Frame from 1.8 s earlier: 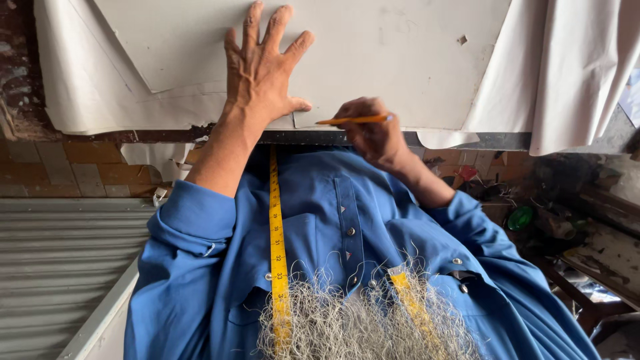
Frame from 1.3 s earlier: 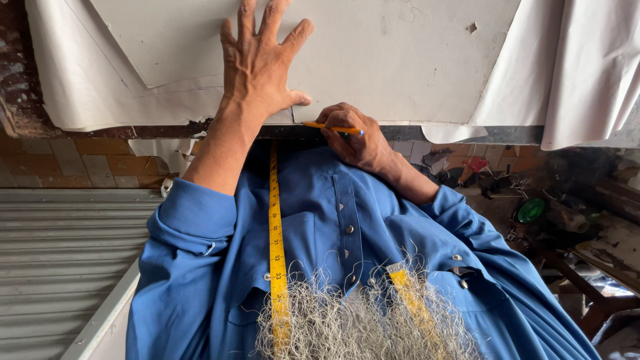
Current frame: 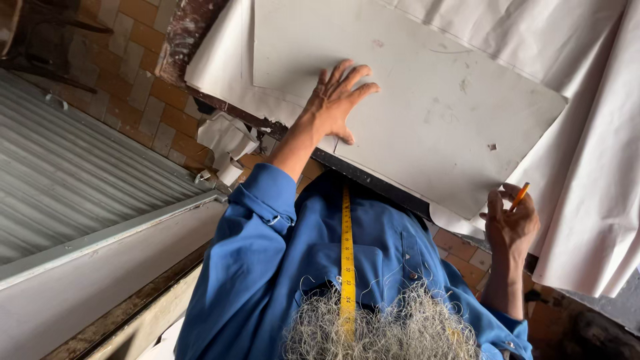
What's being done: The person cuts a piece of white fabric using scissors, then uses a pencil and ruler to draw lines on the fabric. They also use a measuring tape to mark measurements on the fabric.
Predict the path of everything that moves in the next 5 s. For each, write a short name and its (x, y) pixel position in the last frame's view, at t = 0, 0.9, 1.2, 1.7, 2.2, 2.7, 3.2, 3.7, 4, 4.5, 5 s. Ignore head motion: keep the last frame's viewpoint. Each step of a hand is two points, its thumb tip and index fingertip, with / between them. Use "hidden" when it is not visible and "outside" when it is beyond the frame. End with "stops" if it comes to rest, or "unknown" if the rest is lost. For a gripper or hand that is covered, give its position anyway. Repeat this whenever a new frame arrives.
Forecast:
orange pen: (519, 197) (564, 197) (567, 207) (358, 46) (256, 51) outside (500, 35) (576, 115) (583, 113) (583, 116) (581, 118)
cereal-box cardboard pattern template: (400, 100) (417, 87) (445, 110) (323, 33) (323, 33) (323, 33) (365, 52) (395, 65) (402, 66) (403, 72) (403, 77)
left hand: (346, 147)/(374, 90) (290, 81)/(315, 48) (321, 68)/(332, 46) (339, 98)/(330, 58) (338, 92)/(324, 77) (325, 91)/(317, 50) (288, 44)/(288, 31) (277, 49)/(276, 25) (278, 48)/(277, 26) (279, 49)/(277, 27) (280, 54)/(277, 32)
right hand: (496, 197)/(505, 191) (525, 194)/(549, 186) (535, 205)/(562, 195) (355, 43)/(352, 58) (248, 59)/(255, 59) outside (483, 40)/(483, 30) (531, 123)/(554, 116) (537, 128)/(556, 120) (534, 129)/(555, 121) (533, 130)/(560, 123)

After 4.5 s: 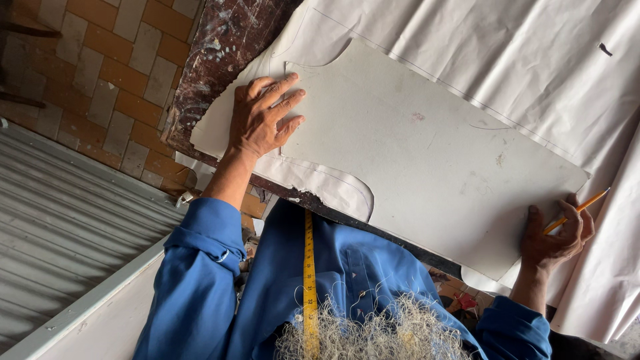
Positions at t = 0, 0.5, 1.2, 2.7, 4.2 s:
orange pen: (577, 211) (576, 213) (571, 216) (363, 53) (455, 92)
left hand: (302, 120)/(301, 98) (301, 124)/(300, 101) (298, 120)/(302, 101) (299, 117)/(301, 99) (313, 102)/(308, 88)
right hand: (533, 211)/(553, 209) (533, 214)/(556, 209) (554, 203)/(555, 195) (354, 47)/(351, 52) (440, 106)/(452, 84)

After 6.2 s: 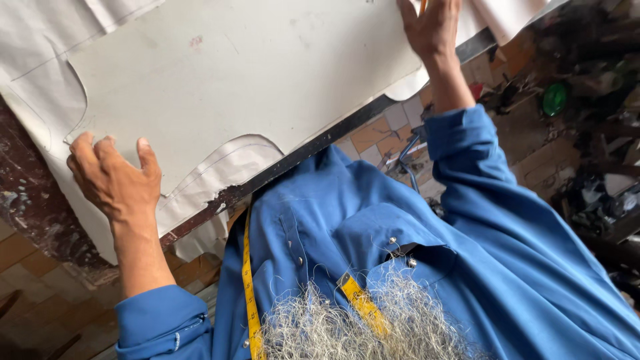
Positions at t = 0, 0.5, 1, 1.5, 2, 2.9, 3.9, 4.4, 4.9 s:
orange pen: hidden (408, 7) (399, 9) (417, 8) (183, 33) outside (101, 59) (100, 60) (115, 59)
cereal-box cardboard pattern template: (245, 75) (236, 75) (231, 72) (244, 77) (268, 82) stops
left hand: (144, 155)/(111, 153) (167, 142)/(102, 131) (160, 142)/(98, 114) (179, 144)/(124, 94) (198, 145)/(179, 71) (198, 154)/(178, 76) (187, 146)/(180, 86) (191, 138)/(179, 83) (190, 139)/(182, 86)

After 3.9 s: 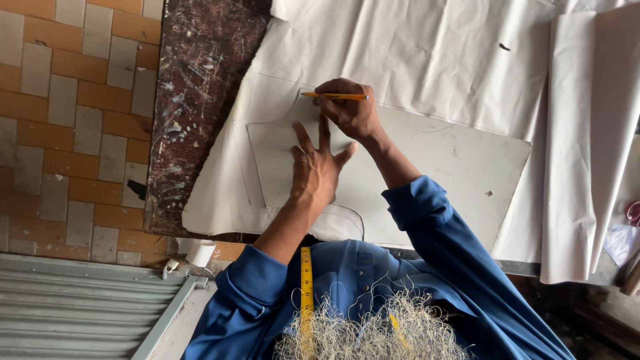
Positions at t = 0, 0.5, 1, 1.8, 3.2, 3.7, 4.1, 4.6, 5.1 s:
orange pen: (335, 96) (331, 95) (343, 103) (521, 212) (565, 204) (592, 179) (498, 239) (469, 253) (478, 298)
cereal-box cardboard pattern template: (395, 170) (395, 170) (395, 170) (401, 169) (570, 160) stops
yellow measuring tape: (306, 285) (306, 285) (306, 285) (306, 285) (324, 308) (390, 295) (474, 318) (416, 279) (421, 258)
left hand: (320, 179)/(353, 140) (327, 175)/(354, 138) (327, 176)/(355, 141) (329, 169)/(347, 137) (348, 272)/(351, 259) (374, 292)/(390, 282) (475, 272)/(495, 274) (430, 216)/(441, 227) (420, 164)/(427, 157)
right hand: (321, 99)/(321, 92) (314, 95)/(313, 90) (334, 104)/(333, 100) (511, 206)/(502, 208) (558, 204)/(568, 192) (574, 183)/(585, 178) (492, 237)/(465, 243) (451, 254)/(439, 258) (458, 293)/(450, 287)

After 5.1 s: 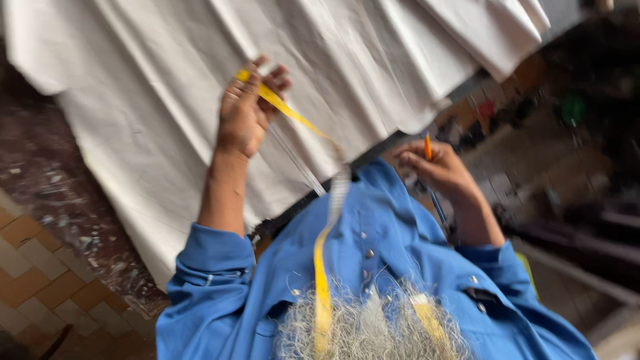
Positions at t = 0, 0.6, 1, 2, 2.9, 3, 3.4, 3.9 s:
orange pen: (428, 149) (395, 152) (303, 166) (375, 36) (373, 11) (375, 11) (375, 19) (374, 18)
yellow measuring tape: (335, 155) (304, 136) (301, 177) (350, 137) (371, 79) stops
left hand: (248, 69)/(259, 53) (285, 271)/(295, 222) (297, 135)/(306, 125) outside outside outside outside outside
right hand: (403, 158)/(396, 157) (374, 167)/(366, 156) (311, 180)/(323, 169) (353, 44)/(340, 45) (363, 14)/(363, 37) (364, 15)/(363, 37) (365, 17)/(368, 39) (364, 17)/(369, 39)

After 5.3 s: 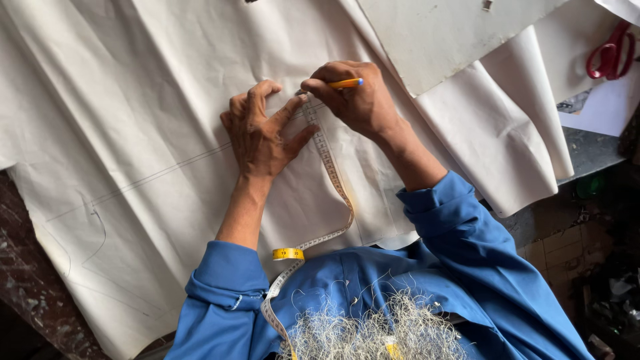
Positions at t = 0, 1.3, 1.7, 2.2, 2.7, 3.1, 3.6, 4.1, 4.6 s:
orange pen: (335, 85) (433, 77) (384, 29) (431, 13) (386, 15) (439, 1) (333, 209) (352, 63) (368, 58)
cereal-box cardboard pattern template: (445, 32) (367, 10) (178, 75) (217, 49) (145, 152) (149, 86) (141, 62) (132, 79) (145, 85)
yellow measuring tape: (320, 240) (326, 265) (326, 265) (326, 265) (326, 265) (326, 265) (330, 244) (318, 238) (318, 238)
left hand: (323, 128)/(305, 101) (298, 136)/(292, 111) (210, 179)/(195, 166) (68, 232)/(66, 187) outside (16, 163)/outside (76, 150)/(44, 140) (88, 157)/(58, 151) (33, 169)/outside
right hand: (312, 83)/(319, 84) (413, 62)/(412, 55) (352, 54)/(359, 59) (391, 12)/(391, 35) (356, 7)/(333, 26) (400, 7)/(386, 7) (339, 191)/(328, 183) (337, 74)/(338, 46) (369, 55)/(377, 53)

